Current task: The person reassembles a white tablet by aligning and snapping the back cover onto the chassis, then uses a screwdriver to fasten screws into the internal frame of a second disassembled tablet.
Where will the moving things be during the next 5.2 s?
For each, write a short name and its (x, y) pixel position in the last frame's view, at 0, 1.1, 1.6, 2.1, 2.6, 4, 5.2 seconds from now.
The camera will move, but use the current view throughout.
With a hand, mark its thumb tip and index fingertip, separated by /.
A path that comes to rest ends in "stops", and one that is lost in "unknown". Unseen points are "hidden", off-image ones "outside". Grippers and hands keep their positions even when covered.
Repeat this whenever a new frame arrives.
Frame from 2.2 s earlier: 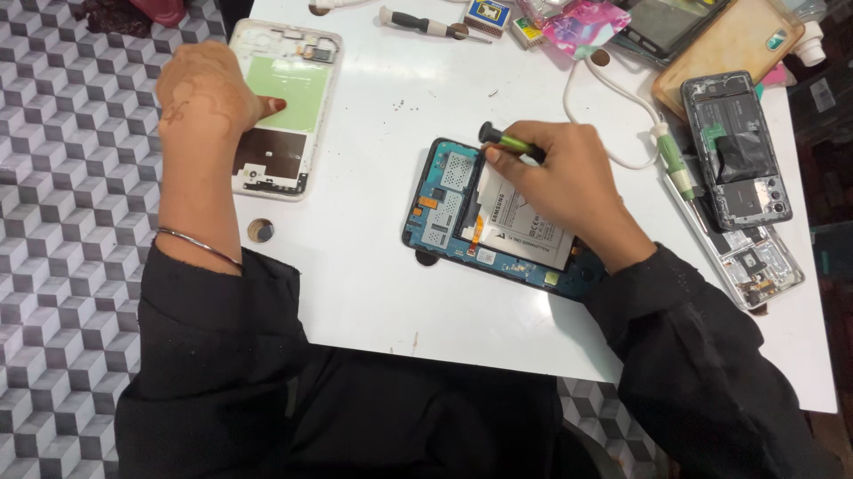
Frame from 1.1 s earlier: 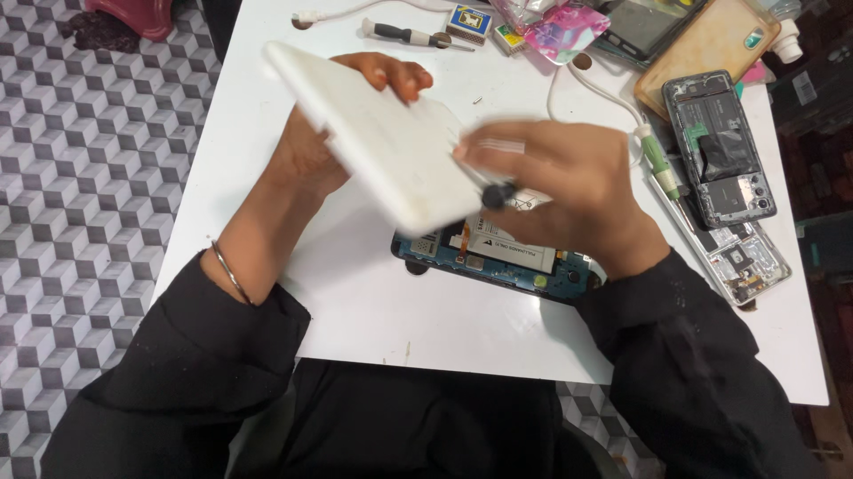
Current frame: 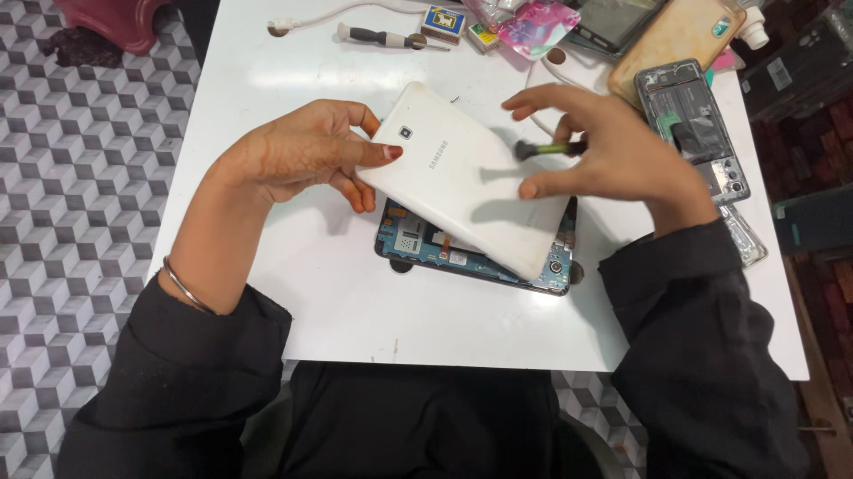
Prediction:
white tablet back cover: (467, 180) (531, 190) (481, 238) (470, 233) (474, 222) (471, 230) (460, 182)
tablet with cracked screen: (460, 250) (460, 250) (460, 250) hidden hidden hidden (464, 177)
green and black screwdriver: (557, 149) (579, 102) (526, 129) (474, 182) (454, 194) (516, 167) (574, 103)
left hand: (396, 155)/(389, 147) (385, 227)/(437, 171) (392, 193)/(405, 166) (391, 190)/(405, 176) (386, 209)/(385, 142) (391, 283)/(431, 155) (409, 210)/(402, 140)
right hand: (521, 198)/(512, 107) (560, 88)/(537, 93) (476, 217)/(489, 115) (470, 297)/(460, 143) (478, 282)/(442, 170) (517, 273)/(526, 185) (521, 188)/(550, 120)

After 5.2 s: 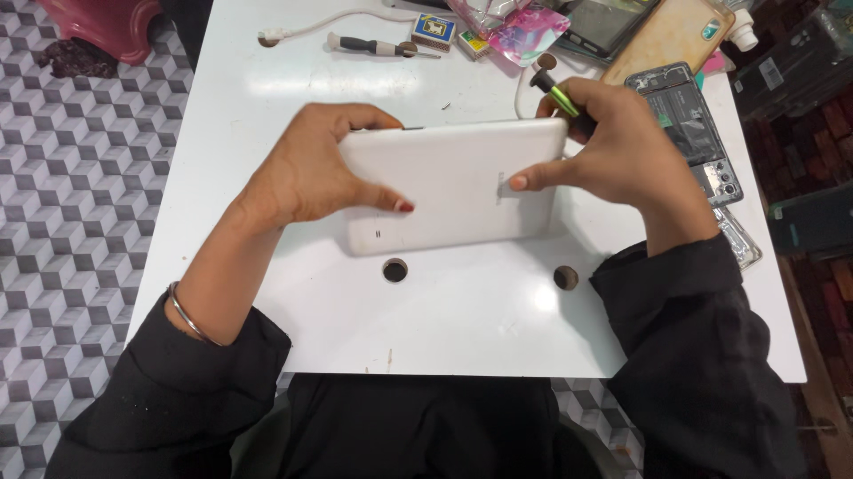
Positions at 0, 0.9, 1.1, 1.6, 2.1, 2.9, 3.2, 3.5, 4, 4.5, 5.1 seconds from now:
white tablet back cover: (453, 186) (502, 158) (505, 159) hidden hidden hidden hidden hidden hidden hidden hidden
tablet with cracked screen: (453, 184) (499, 143) (491, 133) (462, 90) (477, 100) (488, 126) (485, 132) (481, 109) (488, 99) (487, 75) (435, 65)
green and black screwdriver: (566, 105) (625, 90) (636, 86) (641, 75) (640, 76) (634, 64) (623, 72) (563, 116) (567, 103) (554, 119) (518, 149)
left hand: (403, 215)/(395, 145) (440, 182)/(453, 147) (430, 169)/(453, 141) (438, 151)/(452, 134) (451, 168)/(460, 140) (411, 121)/(430, 140) (424, 142)/(435, 152) (415, 121)/(435, 128) (456, 195)/(440, 107) (444, 170)/(424, 86) (394, 124)/(405, 123)
right hand: (515, 191)/(542, 122) (552, 135)/(599, 125) (554, 96)/(594, 101) (603, 48)/(584, 90) (581, 63)/(578, 96) (583, 62)/(580, 89) (577, 63)/(571, 95) (511, 145)/(520, 135) (505, 121)/(510, 116) (483, 161)/(502, 142) (457, 163)/(471, 168)

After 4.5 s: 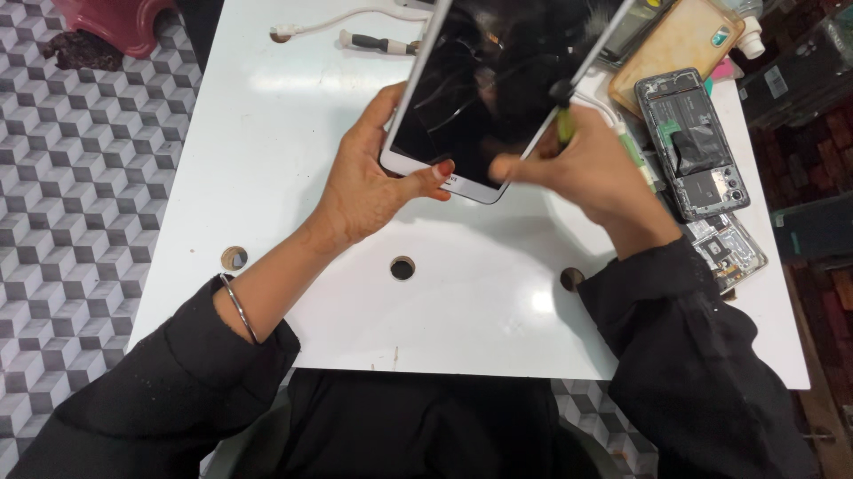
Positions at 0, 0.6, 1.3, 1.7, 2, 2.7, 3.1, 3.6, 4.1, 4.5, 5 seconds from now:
tablet with cracked screen: (500, 77) (447, 66) (474, 75) (396, 188) (402, 168) (416, 169) (420, 161) (436, 164) (431, 156) (427, 144) (434, 94)
green and black screwdriver: (565, 122) (529, 152) (539, 131) (496, 202) (487, 187) (499, 174) (507, 166) (530, 149) (561, 148) (561, 146) (531, 159)
left hand: (454, 170)/(437, 86) (406, 123)/(415, 123) (437, 171)/(434, 116) (275, 211)/(436, 91) (375, 167)/(421, 60) (395, 206)/(384, 64) (387, 109)/(393, 30) (391, 101)/(391, 83) (366, 97)/(380, 93) (360, 83)/(376, 83) (432, 147)/(420, 90)
right hand: (493, 162)/(512, 144) (468, 164)/(481, 170) (493, 147)/(495, 114) (473, 231)/(449, 199) (456, 222)/(451, 183) (461, 247)/(466, 184) (476, 197)/(478, 195) (488, 181)/(495, 187) (517, 184)/(477, 155) (502, 187)/(470, 151) (480, 180)/(471, 144)

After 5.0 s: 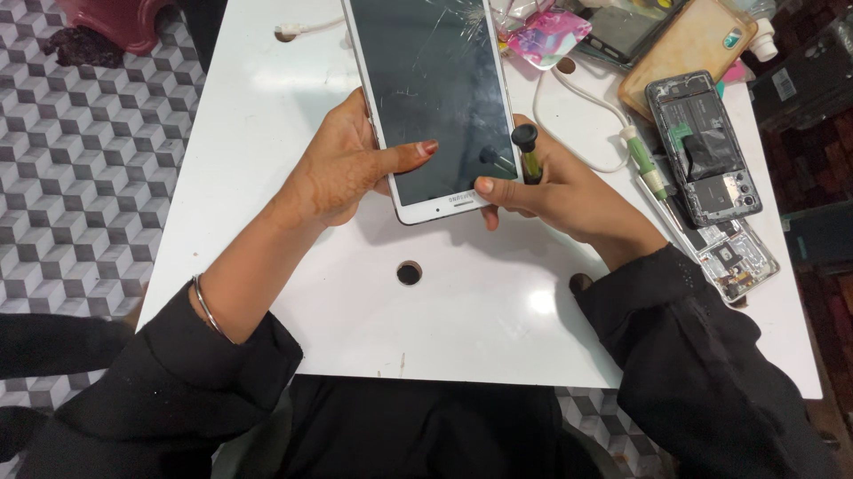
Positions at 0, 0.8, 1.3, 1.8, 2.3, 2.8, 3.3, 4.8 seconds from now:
tablet with cracked screen: (433, 96) (385, 134) (265, 198) (216, 217) stops
green and black screwdriver: (530, 162) (520, 183) (699, 103) (705, 91) (718, 79) (845, 21) hidden hidden
dark phone with exposed battery: (702, 149) (702, 149) (700, 130) (690, 134) (689, 127) (766, 62) outside outside
pale green and white screwdriver: (646, 165) (646, 165) (646, 165) (646, 165) (646, 165) (646, 154) (643, 92) (603, 115)
silver phone frame: (724, 253) (724, 253) (724, 253) (724, 253) (724, 253) (724, 253) (724, 253) (689, 278)
thin metal shield plate: hidden hidden hidden hidden hidden (674, 133) (674, 133) (577, 226)
left hand: (431, 149)/(419, 92) (376, 86)/(364, 92) (225, 137)/(215, 150) (176, 182)/(145, 202) (508, 170)/(510, 138) (604, 157)/(632, 141) (597, 121)/(618, 96) (605, 320)/(619, 287)
right hand: (479, 183)/(470, 146) (491, 217)/(497, 189) (628, 135)/(749, 58) (644, 124)/(717, 75) (658, 112)/(728, 64) (798, 15)/outside outside outside

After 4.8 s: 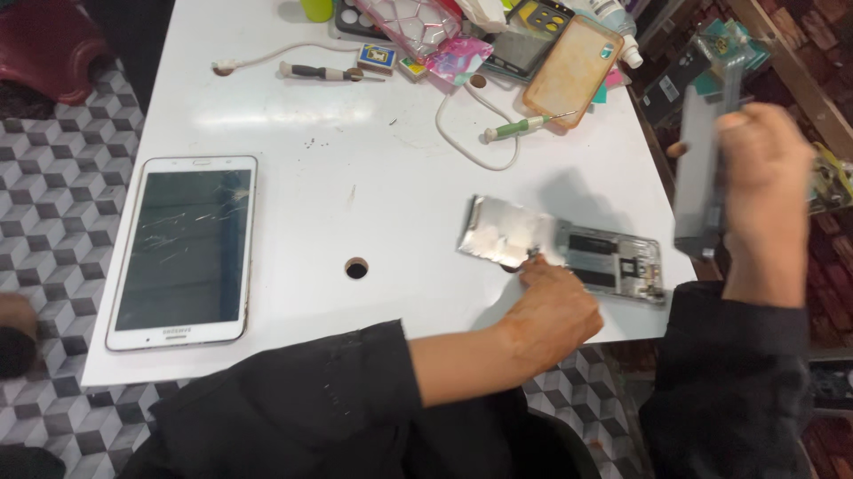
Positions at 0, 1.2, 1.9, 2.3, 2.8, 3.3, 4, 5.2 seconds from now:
green and black screwdriver: hidden (475, 208) (450, 197) (506, 161) (500, 169) (503, 172) (507, 178) (505, 180)
dark phone with exposed battery: (706, 160) (581, 197) stops
silver phone frame: (600, 262) (467, 249) (404, 273) stops
thin metal shield plate: (507, 232) (364, 250) (357, 165) (401, 261) (414, 259) (418, 242) (421, 241) (426, 262)
left hand: (544, 312)/(551, 280) (354, 285)/(361, 223) (348, 220)/(337, 130) (385, 291)/(413, 231) (396, 295)/(417, 243) (400, 283)/(406, 229) (402, 284)/(412, 229) (410, 301)/(419, 256)
right hand: (731, 122)/(717, 110) (480, 297)/(454, 171) (444, 266)/(431, 170) (483, 184)/(496, 170) (480, 190)/(488, 162) (481, 194)/(492, 165) (490, 200)/(504, 190) (489, 204)/(504, 192)

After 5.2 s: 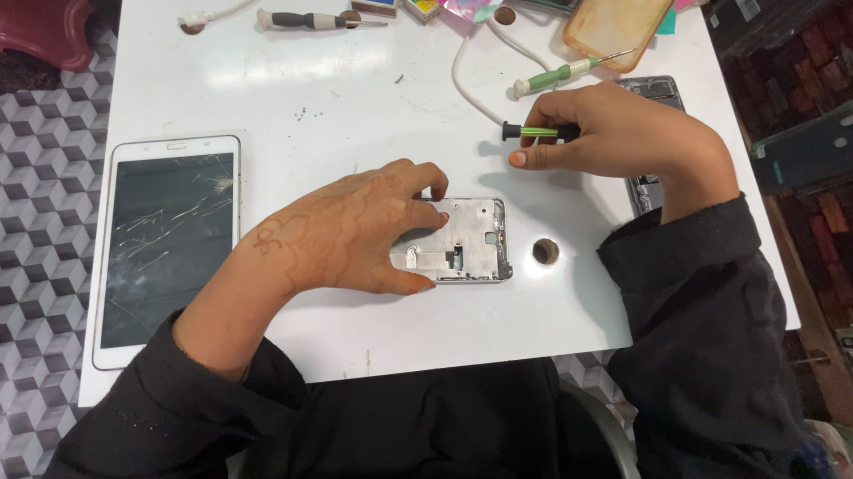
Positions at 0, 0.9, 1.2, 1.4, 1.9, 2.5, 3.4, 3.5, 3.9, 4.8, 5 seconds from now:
green and black screwdriver: (541, 132) (478, 177) (475, 177) (474, 179) (468, 184) (476, 175) (474, 178) (474, 178) (491, 104) (530, 74) (497, 92)
silver phone frame: (429, 242) (425, 247) (424, 248) (423, 248) (422, 254) (422, 251) (415, 253) (418, 252) stops
thin metal shield plate: (443, 239) (433, 245) stops
left hand: (424, 286)/(435, 231) (365, 313)/(392, 204) (359, 312)/(391, 205) (361, 312)/(392, 206) (384, 312)/(377, 220) (399, 275)/(402, 219) (397, 276)/(398, 224) (398, 277)/(399, 219) (253, 107)/(255, 83) (316, 156)/(360, 139) (333, 160)/(372, 150)
right hand: (520, 163)/(538, 146) (474, 250)/(477, 197) (468, 252)/(473, 197) (466, 252)/(473, 197) (461, 249)/(461, 183) (475, 244)/(481, 199) (463, 254)/(484, 213) (464, 253)/(484, 211) (463, 128)/(469, 125) (541, 45)/(507, 81) (488, 89)/(484, 88)

